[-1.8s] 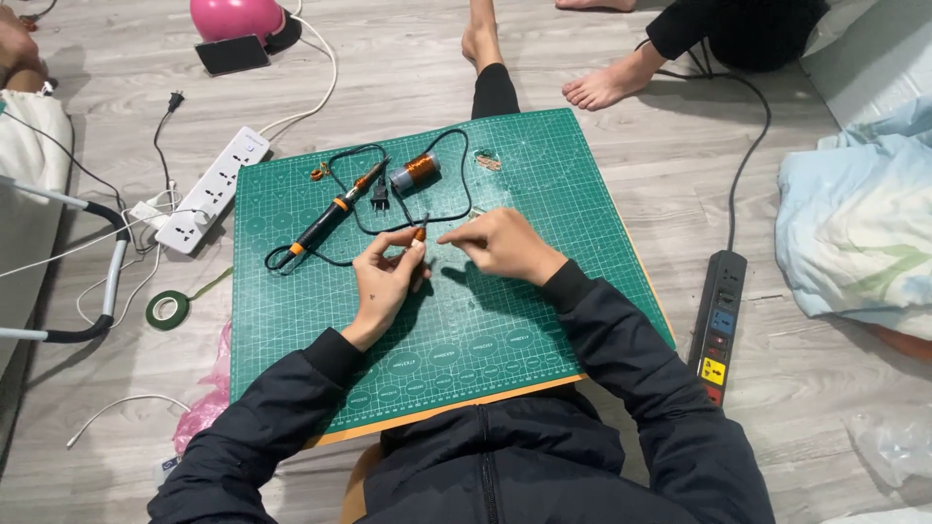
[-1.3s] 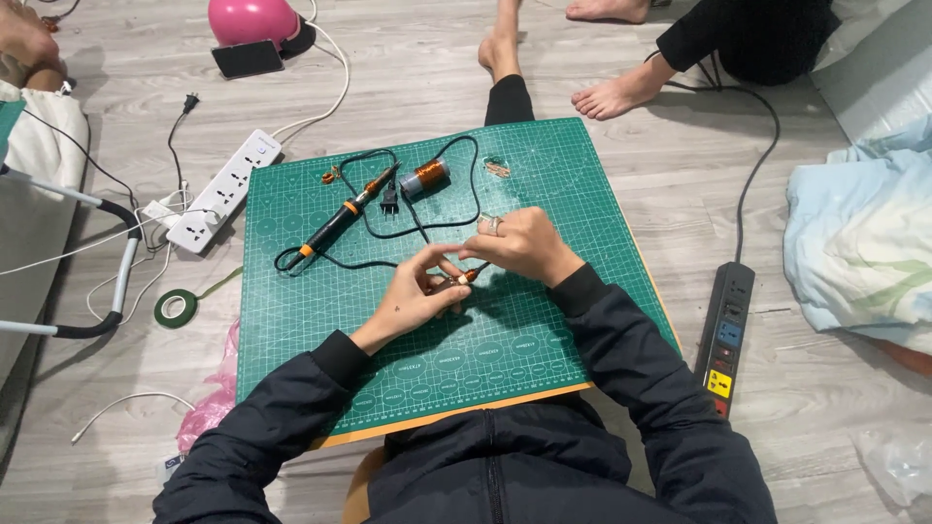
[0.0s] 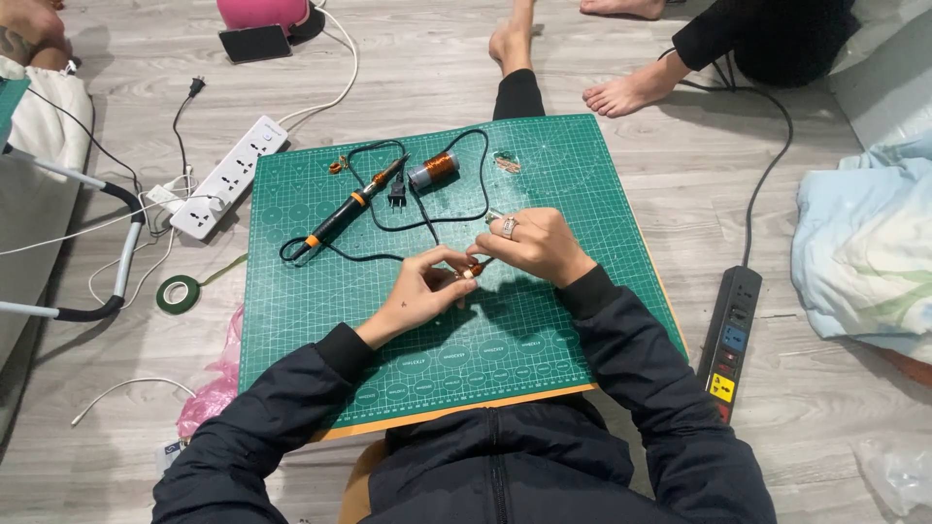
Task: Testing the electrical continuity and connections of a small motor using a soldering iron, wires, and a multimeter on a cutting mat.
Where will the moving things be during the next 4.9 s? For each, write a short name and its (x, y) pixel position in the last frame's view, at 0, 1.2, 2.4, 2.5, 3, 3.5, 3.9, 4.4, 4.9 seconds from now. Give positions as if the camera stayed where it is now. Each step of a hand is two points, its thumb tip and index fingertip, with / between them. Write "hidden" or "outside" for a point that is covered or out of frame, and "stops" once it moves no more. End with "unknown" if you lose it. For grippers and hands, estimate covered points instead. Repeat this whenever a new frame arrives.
left hand: (472, 282)/(474, 260) (466, 282)/(466, 253) (450, 263)/(456, 246) (450, 262)/(456, 245) (459, 276)/(460, 250) (469, 287)/(476, 262) (471, 287)/(478, 262) (468, 281)/(472, 257) (464, 276)/(472, 262)
right hand: (473, 241)/(483, 241) (475, 238)/(483, 238) (478, 259)/(465, 261) (481, 258)/(469, 258) (475, 250)/(473, 250) (476, 246)/(495, 244) (476, 252)/(514, 246) (472, 250)/(510, 245) (513, 181)/(494, 235)

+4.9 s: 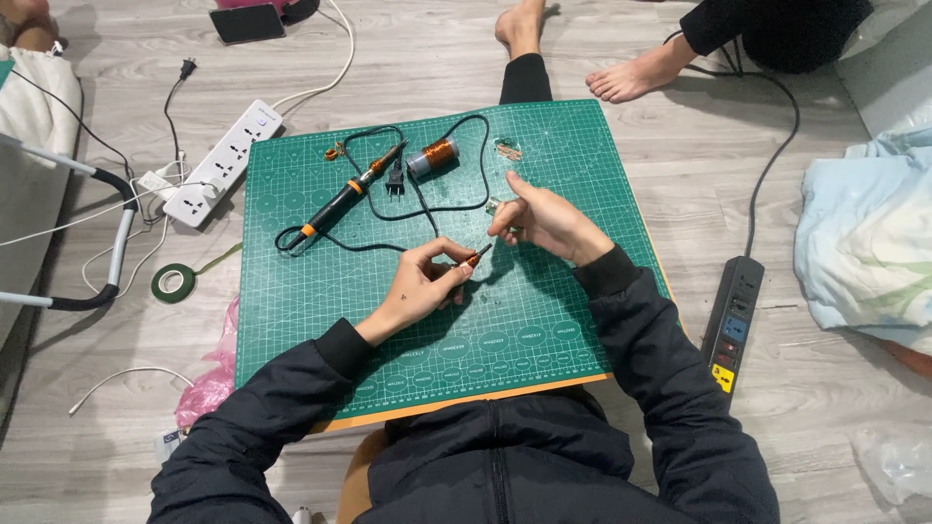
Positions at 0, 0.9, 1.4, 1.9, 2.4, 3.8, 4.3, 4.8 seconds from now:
brown-handled tool wrapped with copper wire: (462, 268) (455, 263) (449, 260) (444, 253) (463, 273) (433, 247) (453, 269) (472, 286)
left hand: (464, 267)/(472, 253) (455, 263)/(463, 252) (450, 253)/(458, 241) (444, 248)/(449, 233) (468, 273)/(476, 260) (428, 235)/(432, 232) (457, 265)/(458, 256) (477, 292)/(463, 260)
right hand: (513, 170)/(494, 226) (467, 251)/(461, 246) (469, 232)/(470, 236) (472, 249)/(459, 243) (476, 251)/(473, 252) (478, 247)/(452, 253) (474, 241)/(462, 244) (471, 253)/(468, 255)

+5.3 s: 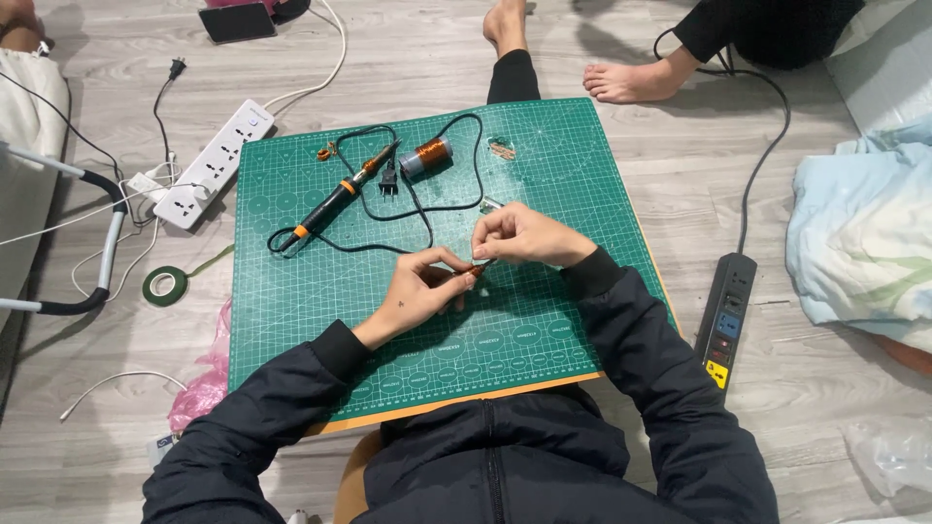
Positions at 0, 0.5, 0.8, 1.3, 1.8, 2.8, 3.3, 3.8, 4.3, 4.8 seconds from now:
brown-handled tool wrapped with copper wire: (462, 277) (451, 260) (448, 256) (435, 246) (451, 267) (426, 244) (460, 278) (437, 250) (456, 280) (456, 273)
left hand: (468, 279)/(469, 269) (454, 258)/(456, 245) (456, 256)/(454, 242) (436, 241)/(433, 227) (457, 265)/(461, 250) (425, 235)/(427, 222) (463, 280)/(454, 241) (438, 245)/(442, 234) (462, 282)/(468, 271) (460, 271)/(463, 264)
right hand: (474, 253)/(481, 259) (476, 231)/(472, 233) (480, 213)/(477, 213) (472, 243)/(463, 249) (478, 245)/(465, 253) (464, 234)/(459, 240) (464, 238)/(470, 240) (462, 232)/(472, 239) (467, 236)/(477, 239) (458, 238)/(489, 240)

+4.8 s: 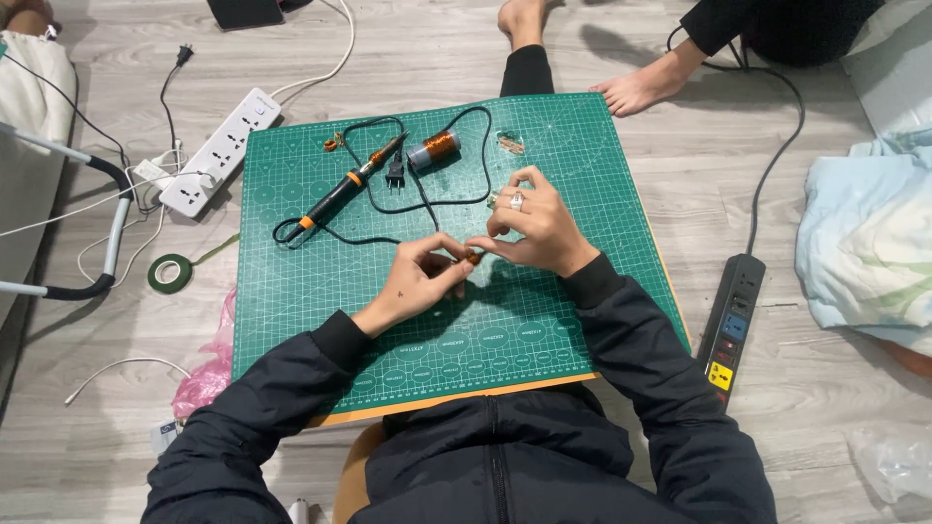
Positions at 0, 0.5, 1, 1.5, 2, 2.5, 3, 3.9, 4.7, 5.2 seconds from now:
brown-handled tool wrapped with copper wire: (462, 266) (429, 236) (445, 248) (428, 236) (443, 243) (433, 241) (433, 234) (439, 237) (444, 244) (444, 243)
left hand: (466, 265)/(469, 258) (427, 225)/(429, 215) (456, 254)/(450, 233) (443, 233)/(437, 214) (446, 240)/(456, 228) (452, 242)/(449, 227) (455, 243)/(437, 219) (435, 230)/(442, 221) (441, 234)/(451, 228) (438, 231)/(450, 225)
right hand: (465, 232)/(496, 233) (472, 232)/(464, 232) (478, 225)/(477, 232) (473, 237)/(465, 241) (469, 223)/(471, 221) (465, 228)/(463, 218) (460, 227)/(454, 213) stops

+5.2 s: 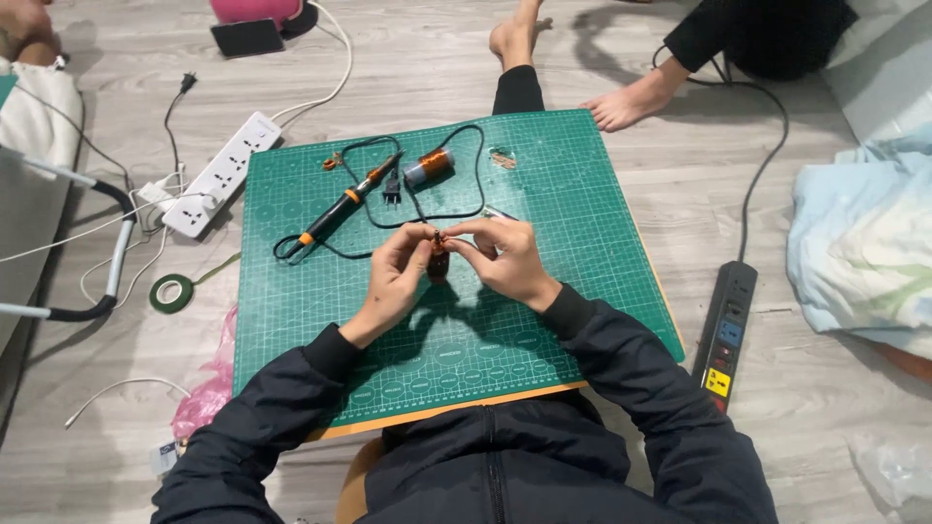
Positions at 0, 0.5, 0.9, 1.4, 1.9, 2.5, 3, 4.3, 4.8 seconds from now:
left hand: (432, 243)/(444, 238) (436, 243)/(444, 233) (447, 254)/(440, 248) (437, 243)/(444, 242) (443, 247)/(445, 241) (441, 247)/(447, 240) (448, 251)/(450, 242) (449, 258)/(443, 240) (453, 264)/(435, 225)

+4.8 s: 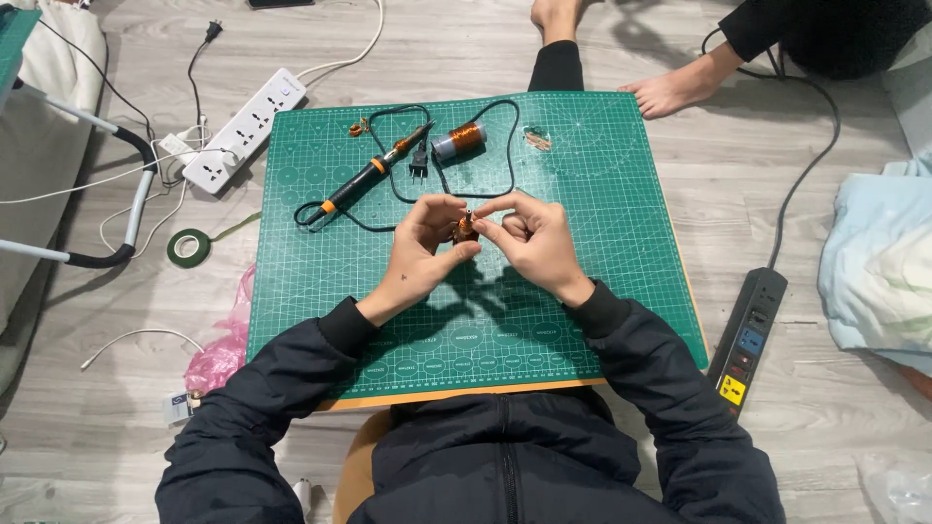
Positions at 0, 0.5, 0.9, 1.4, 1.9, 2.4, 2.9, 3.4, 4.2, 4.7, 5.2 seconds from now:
brown-handled tool wrapped with copper wire: (465, 231) (468, 234) (468, 231) (468, 229) (470, 231) (467, 236) (465, 231) (451, 230) (350, 191) (303, 176) (276, 173)
left hand: (482, 247)/(465, 205) (465, 226)/(463, 201) (481, 238)/(470, 220) (477, 233)/(479, 220) (479, 235)/(471, 218) (459, 213)/(481, 230) (479, 239)/(481, 214) (446, 208)/(463, 197) (304, 151)/(323, 155) (296, 131)/(307, 149) (274, 129)/(285, 143)
right hand: (478, 227)/(476, 215) (479, 229)/(469, 210) (480, 227)/(474, 212) (481, 230)/(479, 218) (479, 230)/(473, 214) (473, 235)/(467, 221) (479, 225)/(475, 212) (488, 211)/(485, 205) (454, 291)/(460, 310) (598, 136)/(597, 158) (666, 139)/(670, 144)

